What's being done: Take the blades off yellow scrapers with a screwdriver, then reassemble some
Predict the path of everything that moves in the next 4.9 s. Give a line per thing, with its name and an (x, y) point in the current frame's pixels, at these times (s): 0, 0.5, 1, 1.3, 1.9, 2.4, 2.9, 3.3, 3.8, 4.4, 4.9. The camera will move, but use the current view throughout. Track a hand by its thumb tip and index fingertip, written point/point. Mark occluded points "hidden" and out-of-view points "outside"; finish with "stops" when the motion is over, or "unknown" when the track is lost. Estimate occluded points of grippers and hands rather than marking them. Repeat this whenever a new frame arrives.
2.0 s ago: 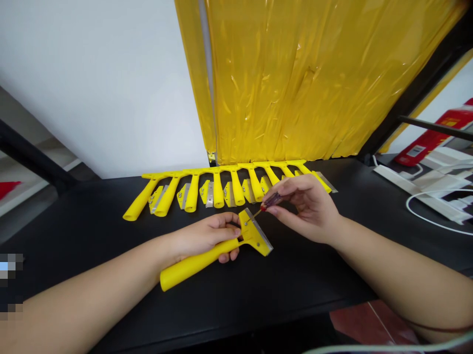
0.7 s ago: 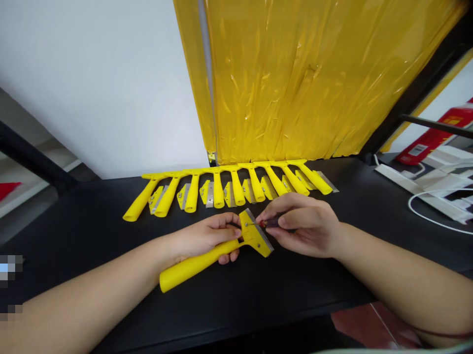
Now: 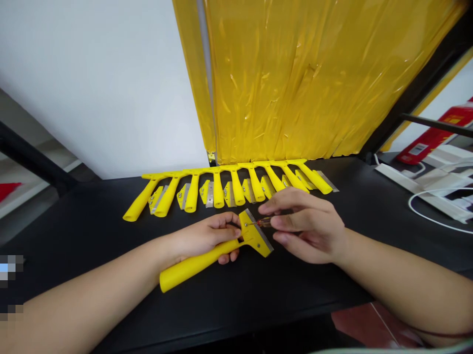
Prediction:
yellow scraper: (218, 253) (218, 253) (218, 252) (218, 252) (218, 253) (217, 252) (210, 240) (209, 241) (206, 250) (191, 215) (176, 222)
small screwdriver: (266, 222) (265, 224) (265, 226) (262, 222) (265, 227) (270, 222) (264, 204) (258, 201) (260, 201) (262, 169) (246, 223)
left hand: (247, 231)/(242, 232) (248, 231)/(242, 232) (248, 232)/(241, 233) (248, 232)/(243, 232) (248, 231)/(241, 233) (248, 228)/(240, 228) (227, 204)/(218, 204) (223, 205)/(215, 205) (222, 205)/(217, 204) (222, 173)/(218, 166) (201, 175)/(193, 178)
right hand: (271, 237)/(273, 236) (272, 232)/(272, 236) (270, 233)/(268, 234) (273, 229)/(263, 228) (271, 237)/(276, 238) (267, 228)/(274, 229) (269, 214)/(269, 214) (261, 208)/(262, 206) (261, 197)/(269, 217) (264, 166)/(275, 184) (248, 224)/(253, 224)

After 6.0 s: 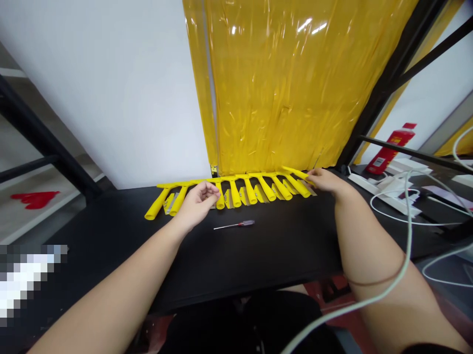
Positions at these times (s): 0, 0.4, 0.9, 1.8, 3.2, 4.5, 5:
yellow scraper: (302, 175) (306, 178) (310, 180) (309, 184) stops
yellow scraper: (296, 185) (296, 185) (296, 185) (256, 185) (202, 216) (217, 209) (218, 210)
metal scraper blade: (310, 188) hidden hidden hidden hidden (239, 220) (239, 220)
yellow clamp plate: hidden hidden hidden hidden (304, 191) (247, 231) (240, 231)
left hand: (222, 195)/(217, 193) (222, 197)/(219, 195) (222, 198)/(219, 196) (239, 209)/(238, 200) (194, 234)/(196, 229) (221, 219)/(216, 213) (222, 219)/(216, 216)
right hand: (305, 180)/(303, 180) (307, 182)/(309, 181) (306, 178)/(307, 177) (261, 191)/(261, 186) (306, 192)/(308, 193) (246, 230)/(242, 231) (245, 234)/(241, 238)

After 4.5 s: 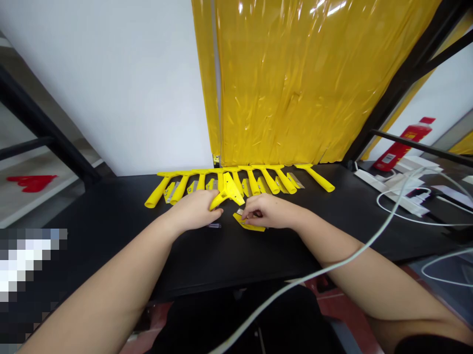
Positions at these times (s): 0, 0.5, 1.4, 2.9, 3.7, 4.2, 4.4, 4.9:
metal scraper blade: (241, 211) (241, 211) (241, 211) (241, 211) (247, 214) (247, 215) (247, 207) (265, 181)
yellow clamp plate: (248, 223) (241, 222) (244, 226) (246, 219) (263, 220) (273, 221) (278, 221) (278, 221)
left hand: (222, 210)/(217, 204) (223, 210)/(217, 207) (223, 208)/(216, 204) (222, 207)/(216, 203) (222, 208)/(216, 204) (225, 205)/(219, 200) (229, 200)/(221, 198) (230, 201)/(224, 198)
right hand: (248, 222)/(243, 222) (246, 226)/(243, 230) (249, 229)/(246, 232) (261, 222)/(252, 218) (257, 223)/(257, 216) (263, 220)/(255, 217) (262, 213)/(254, 208) (263, 188)/(264, 180)

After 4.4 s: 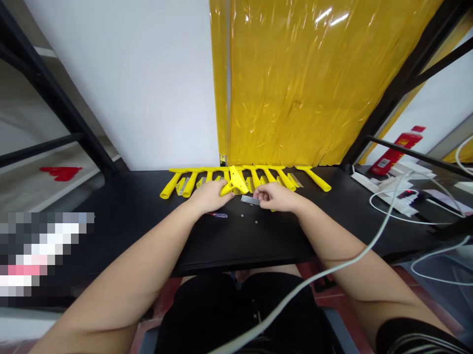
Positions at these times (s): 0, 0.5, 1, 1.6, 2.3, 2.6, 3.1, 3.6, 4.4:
yellow scraper: (226, 189) (227, 191) (227, 191) (228, 194) (229, 196) (229, 196) (230, 197) (233, 199) (233, 200)
metal scraper blade: (251, 201) (267, 177) (262, 175) (257, 182) (264, 179) (267, 182) (262, 187) (255, 192) (255, 192)
left hand: (235, 194)/(227, 192) (236, 194)/(230, 192) (235, 195)/(230, 194) (238, 197)/(232, 194) (240, 199)/(232, 197) (240, 200)/(232, 197) (241, 201)/(233, 198) (243, 204)/(234, 202) (244, 204)/(235, 203)
right hand: (263, 206)/(256, 202) (265, 183)/(266, 177) (262, 177)/(260, 176) (257, 184)/(252, 178) (261, 181)/(263, 175) (262, 175)/(267, 178) (257, 182)/(262, 182) (247, 187)/(254, 187) (248, 187)/(255, 187)

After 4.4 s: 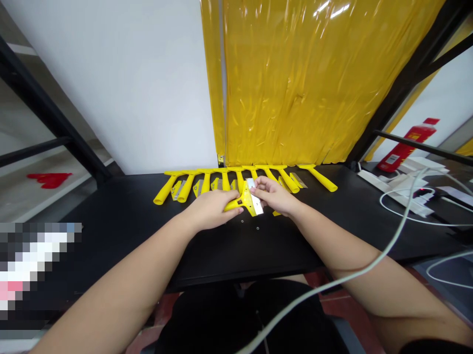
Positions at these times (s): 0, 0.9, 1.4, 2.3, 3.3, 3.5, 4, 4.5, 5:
metal scraper blade: (255, 196) (253, 196) (243, 191) (249, 200) (254, 213) (253, 212) (254, 212) (256, 206) (256, 200)
yellow clamp plate: (278, 213) (278, 213) (280, 204) (282, 190) (255, 201) (257, 199) (255, 202) (252, 204) (251, 199)
small metal nut: (258, 228) (258, 228) (258, 228) (262, 215) hidden hidden hidden hidden hidden
left hand: (243, 209)/(235, 208) (239, 207)/(252, 202) (231, 202)/(243, 194) (236, 209)/(246, 203) (239, 215)/(252, 210) (238, 215)/(251, 209) (238, 213)/(242, 202) (239, 213)/(243, 206) (239, 210)/(248, 205)
right hand: (247, 191)/(255, 190) (251, 190)/(255, 197) (259, 228)/(259, 230) (276, 191)/(279, 192) (250, 196)/(253, 191) (253, 197)/(254, 191) (248, 198)/(251, 192) (248, 196)/(254, 193) (245, 201)/(252, 195)

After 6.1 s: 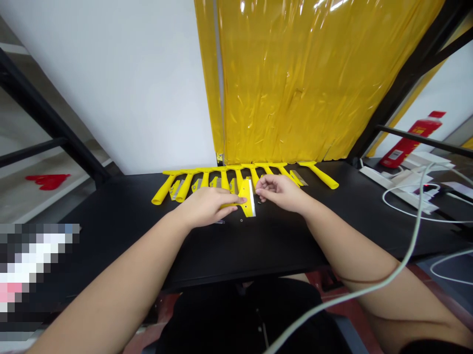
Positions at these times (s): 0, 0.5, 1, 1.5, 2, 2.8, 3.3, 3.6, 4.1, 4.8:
yellow scraper: (231, 205) (236, 206) (219, 196) (219, 196) (227, 199) (236, 197) (210, 200) (207, 192) (216, 200) (219, 206)
metal scraper blade: (252, 198) (256, 205) (239, 189) (239, 186) (247, 186) (254, 196) (236, 168) (230, 160) (240, 168) (248, 173)
yellow clamp plate: (246, 198) (250, 204) (234, 189) (233, 187) (242, 189) (249, 196) (232, 172) (227, 166) (237, 174) (244, 180)
small metal screw: hidden hidden hidden hidden hidden hidden (260, 202) (259, 204) (249, 184) hidden
left hand: (235, 208)/(244, 204) (238, 212)/(249, 208) (225, 199)/(232, 194) (224, 197)/(231, 191) (234, 202)/(240, 195) (237, 205)/(248, 205) (231, 186)/(231, 179) (221, 175)/(216, 167) (232, 189)/(227, 175) (240, 194)/(234, 180)
right hand: (256, 193)/(257, 193) (249, 194)/(253, 189) (247, 213)/(246, 212) (245, 215)/(244, 219) (242, 201)/(248, 196) (245, 197)/(251, 189) (260, 197)/(258, 198) (262, 204)/(260, 207) (250, 187)/(251, 184) (248, 189)/(258, 183)

